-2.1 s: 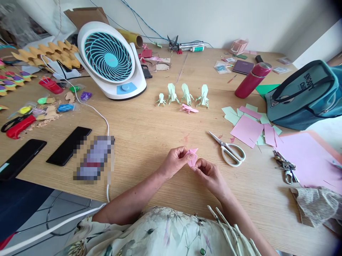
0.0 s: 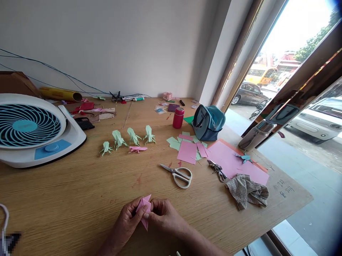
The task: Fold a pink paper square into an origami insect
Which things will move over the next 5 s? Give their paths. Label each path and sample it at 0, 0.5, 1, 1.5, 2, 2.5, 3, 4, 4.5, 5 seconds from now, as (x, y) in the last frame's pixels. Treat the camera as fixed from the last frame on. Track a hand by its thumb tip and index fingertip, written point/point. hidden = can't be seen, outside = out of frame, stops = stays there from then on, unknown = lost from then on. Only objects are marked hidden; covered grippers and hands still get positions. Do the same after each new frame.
partly folded pink origami paper: (145, 209) (148, 205) (146, 216) (148, 218) (148, 213) (146, 214) (146, 204) (147, 205) stops
left hand: (150, 204)/(148, 213) (149, 204)/(145, 214) (150, 207)/(141, 218) (150, 210)/(141, 222) (149, 211)/(141, 222) (149, 206)/(142, 217) (149, 204)/(141, 214) (148, 201)/(142, 214) (150, 203)/(149, 211) (147, 205)/(150, 195)
right hand: (143, 214)/(150, 219) (144, 217)/(152, 225) (146, 210)/(153, 222) (149, 209)/(157, 223) (146, 212)/(154, 217) (149, 206)/(155, 215) (140, 221)/(152, 226) (151, 205)/(156, 207) (150, 206)/(156, 195) (153, 203)/(156, 194)

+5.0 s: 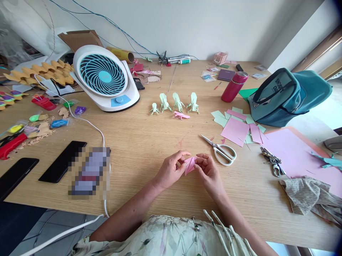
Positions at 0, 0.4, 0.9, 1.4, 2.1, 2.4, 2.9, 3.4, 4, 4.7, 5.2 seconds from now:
partly folded pink origami paper: (190, 165) (190, 164) (190, 165) (189, 166) (186, 177) (185, 178) (185, 177) (185, 174) (190, 172) (190, 167) (188, 168)
left hand: (187, 163)/(191, 157) (184, 166)/(194, 154) (188, 167)/(197, 155) (187, 166)/(195, 159) (193, 168)/(189, 169) (194, 171)/(192, 171) (194, 176)/(194, 171) (197, 175)/(197, 169) (193, 181)/(198, 166) (191, 171)/(197, 164) (194, 173)/(195, 165)
right hand: (195, 164)/(197, 158) (196, 164)/(197, 158) (195, 166)/(195, 159) (194, 167)/(193, 165) (196, 174)/(188, 171) (194, 175)/(187, 175) (194, 176)/(188, 176) (193, 175)/(193, 176) (197, 172)/(200, 174) (202, 164)/(197, 165) (196, 171)/(191, 173)

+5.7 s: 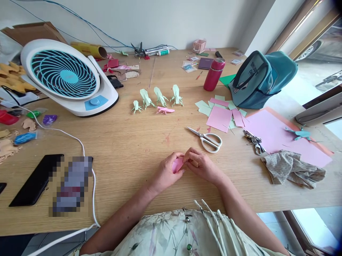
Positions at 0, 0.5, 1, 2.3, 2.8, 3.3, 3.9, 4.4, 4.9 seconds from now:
left hand: (182, 170)/(185, 157) (180, 162)/(182, 156) (183, 163)/(183, 159) (180, 161)/(182, 160) (182, 164)/(182, 164) (181, 165)/(181, 166) (180, 161)/(182, 159) stops
right hand: (186, 162)/(184, 165) (189, 157)/(186, 159) (185, 159)/(184, 158) (188, 155)/(187, 157) (187, 160)/(183, 162) (186, 161)/(185, 165) (185, 158)/(185, 159) stops

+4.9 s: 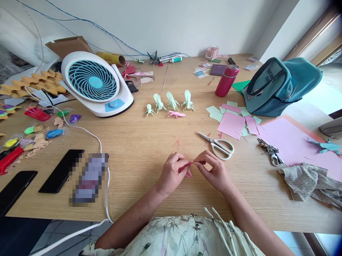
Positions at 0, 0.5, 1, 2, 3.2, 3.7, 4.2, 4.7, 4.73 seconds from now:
left hand: (190, 164)/(193, 163) (186, 160)/(189, 161) (189, 162)/(191, 163) (189, 162)/(189, 158) (188, 161)/(188, 159) (186, 160)/(187, 161) (187, 164)/(192, 163) stops
right hand: (197, 162)/(196, 164) (192, 162)/(189, 163) (191, 165)/(192, 163) (190, 167)/(192, 160) (192, 164)/(192, 164) (190, 167)/(188, 163) (191, 166)/(189, 162) (193, 165)/(188, 157) (192, 166)/(189, 157)

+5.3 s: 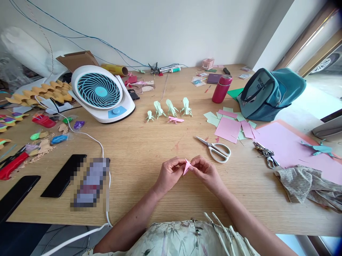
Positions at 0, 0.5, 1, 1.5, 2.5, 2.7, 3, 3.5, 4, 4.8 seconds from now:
right hand: (190, 167)/(191, 167) (191, 167)/(191, 169) (193, 165)/(195, 169) (191, 165)/(188, 164) (196, 167)/(194, 168) (195, 168)/(193, 169) (194, 168)/(191, 169) (197, 166)/(194, 166) (196, 165)/(199, 167) (192, 168)/(192, 170)

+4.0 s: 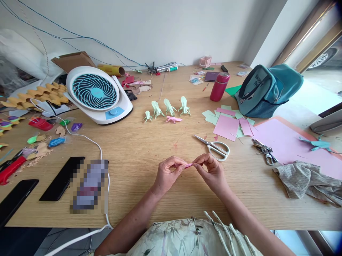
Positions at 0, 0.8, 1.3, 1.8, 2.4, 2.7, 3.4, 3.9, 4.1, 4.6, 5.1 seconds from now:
right hand: (194, 164)/(198, 166) (191, 167)/(190, 169) (189, 168)/(190, 171) (190, 168)/(190, 172) (189, 169)/(189, 171) (189, 170)/(189, 172) (191, 167)/(191, 170) (197, 162)/(197, 164) (197, 163)/(196, 165) (189, 168)/(191, 172) (192, 169)/(193, 173)

